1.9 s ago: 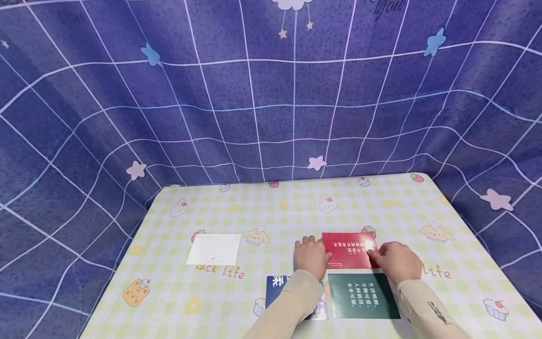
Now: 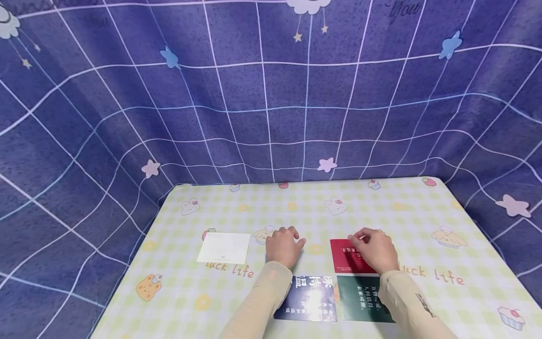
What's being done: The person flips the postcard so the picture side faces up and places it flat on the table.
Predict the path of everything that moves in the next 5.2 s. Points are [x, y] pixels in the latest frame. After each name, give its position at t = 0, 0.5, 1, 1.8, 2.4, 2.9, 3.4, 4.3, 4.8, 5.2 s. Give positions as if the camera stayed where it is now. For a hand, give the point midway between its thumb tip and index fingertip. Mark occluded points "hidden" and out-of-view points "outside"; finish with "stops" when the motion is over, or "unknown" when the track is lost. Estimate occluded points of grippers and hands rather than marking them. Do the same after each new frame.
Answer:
bright red postcard with white back: [224, 248] [224, 248] [224, 248] [224, 248] [224, 247] [224, 249] [226, 248] [239, 252] stops
left hand: [296, 240] [277, 240] [255, 240] [220, 244] [214, 247] [215, 248] [208, 248] [219, 253] stops
right hand: [346, 240] [324, 242] [296, 244] [265, 251] [253, 256] [251, 255] stops

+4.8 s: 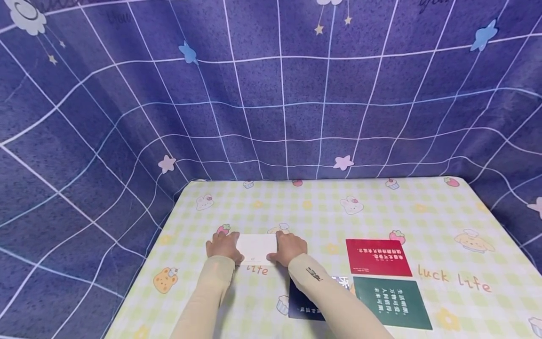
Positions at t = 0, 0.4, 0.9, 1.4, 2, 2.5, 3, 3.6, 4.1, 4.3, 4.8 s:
bright red postcard with white back: [255, 250] [255, 250] [255, 249] [255, 247] [254, 247] [255, 245] [262, 241] [282, 235] [299, 234] [306, 234] [318, 239]
left hand: [234, 246] [235, 246] [234, 244] [230, 244] [229, 244] [230, 249] [237, 245] [254, 238] [270, 236] [276, 236] [286, 240]
right hand: [267, 247] [267, 249] [267, 247] [268, 244] [269, 251] [271, 250] [278, 245] [298, 239] [318, 238] [325, 239] [338, 245]

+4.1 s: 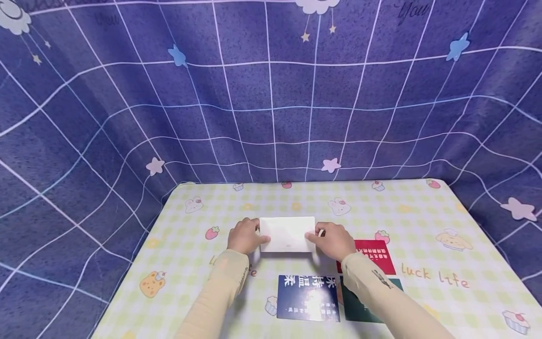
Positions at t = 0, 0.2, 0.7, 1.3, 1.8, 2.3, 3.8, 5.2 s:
bright red postcard with white back: [287, 234] [294, 235] [305, 239] [318, 245] [317, 243] [319, 245] [325, 244] [308, 241]
left hand: [259, 237] [265, 237] [275, 241] [286, 246] [288, 246] [290, 246] [295, 244] [278, 245]
right hand: [306, 238] [313, 239] [325, 245] [339, 250] [348, 242] [340, 248] [342, 246] [327, 245]

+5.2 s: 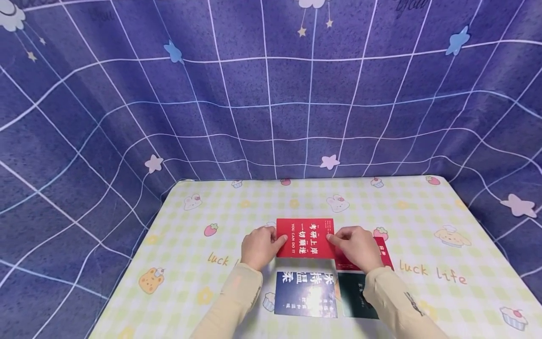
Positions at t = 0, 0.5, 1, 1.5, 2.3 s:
bright red postcard with white back: [306, 238] [301, 240] [301, 245] [302, 248] [301, 250]
right hand: [324, 242] [320, 244] [319, 248] stops

